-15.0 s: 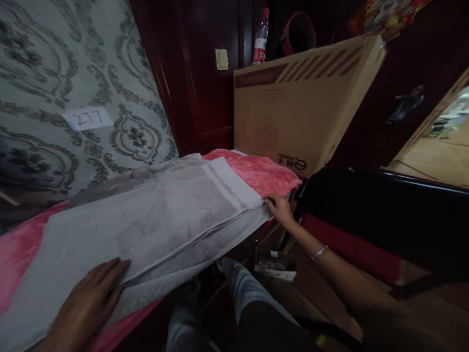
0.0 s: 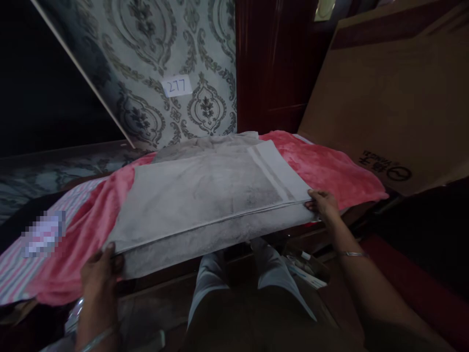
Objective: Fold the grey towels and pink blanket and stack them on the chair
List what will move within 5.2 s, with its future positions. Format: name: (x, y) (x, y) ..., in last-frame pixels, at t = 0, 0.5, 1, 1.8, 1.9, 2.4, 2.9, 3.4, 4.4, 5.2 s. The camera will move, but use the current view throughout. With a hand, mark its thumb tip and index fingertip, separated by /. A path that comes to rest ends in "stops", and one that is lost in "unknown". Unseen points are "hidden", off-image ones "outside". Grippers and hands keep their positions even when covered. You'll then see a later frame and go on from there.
light grey towel with striped border: (213, 190) (216, 190) (219, 196) (217, 202) (216, 203) (218, 198) (217, 194) (217, 192) (219, 198) (223, 197)
right hand: (303, 190)/(310, 193) (308, 188)/(318, 190) (302, 193)/(302, 190) (246, 179)/(243, 170) (247, 179)/(244, 169) (249, 170)/(246, 164) (259, 148)/(259, 151) (267, 144)/(269, 146) (250, 159)/(247, 153) (253, 154)/(256, 154)

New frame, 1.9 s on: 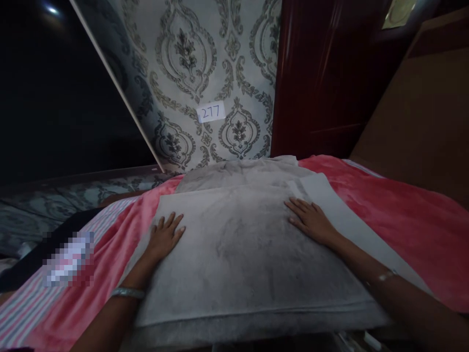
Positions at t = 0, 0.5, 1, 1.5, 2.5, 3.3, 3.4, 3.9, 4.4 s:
light grey towel with striped border: (245, 242) (248, 236) (246, 228) (247, 226) (249, 234) (254, 234) (253, 235) (255, 238) (260, 238)
left hand: (182, 226)/(181, 214) (229, 197)/(226, 189) (231, 195)/(227, 186) (226, 192)/(221, 186) (219, 197)/(214, 190) (183, 198)/(179, 192) (183, 199)/(179, 193) (201, 203)/(199, 195) (162, 238)/(159, 226)
right hand: (288, 217)/(284, 202) (291, 206)/(287, 196) (303, 176)/(303, 178) (315, 172)/(316, 173) (290, 188)/(286, 180) (295, 182)/(297, 181) stops

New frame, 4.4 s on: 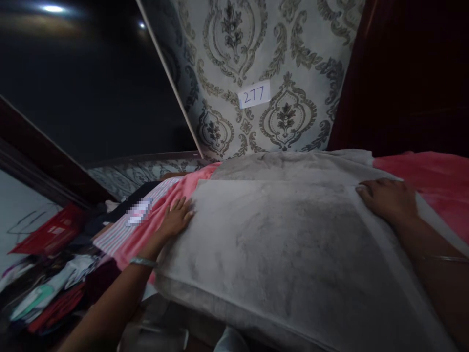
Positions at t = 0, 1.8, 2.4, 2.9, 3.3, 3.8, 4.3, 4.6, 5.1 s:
light grey towel with striped border: (289, 242) (288, 241) (272, 231) (272, 234) (275, 236) (309, 231) (309, 232) (302, 237) (298, 234)
left hand: (193, 214)/(193, 203) (155, 269)/(166, 257) (152, 252)/(156, 244) (163, 244)/(161, 236) (165, 226)/(172, 223) (296, 289)/(322, 278) (270, 288)/(291, 268) (263, 283)/(283, 275) unknown

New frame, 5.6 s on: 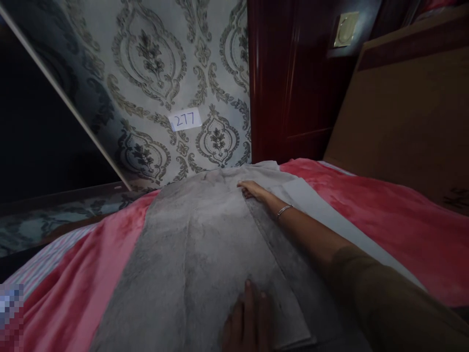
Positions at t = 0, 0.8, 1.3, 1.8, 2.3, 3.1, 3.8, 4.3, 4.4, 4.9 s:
light grey towel with striped border: (256, 244) (256, 245) (256, 251) (261, 257) (266, 256) (266, 249) (264, 239) stops
left hand: (254, 314)/(263, 295) (280, 340)/(290, 332) (193, 202)/(193, 199) (196, 202)/(193, 201) (198, 202)/(192, 199) (194, 214)/(188, 206) (194, 224)/(185, 215) (198, 244)/(186, 224) (199, 244)/(186, 225) (201, 271)/(186, 246)
right hand: (237, 186)/(235, 188) (240, 195)/(235, 186) (240, 196)/(242, 193) (240, 200)/(244, 201) (243, 197)/(245, 193) (249, 214)/(251, 203) (256, 223)/(259, 226) (259, 239)/(264, 237) (261, 239)/(265, 239) (272, 261)/(283, 268)

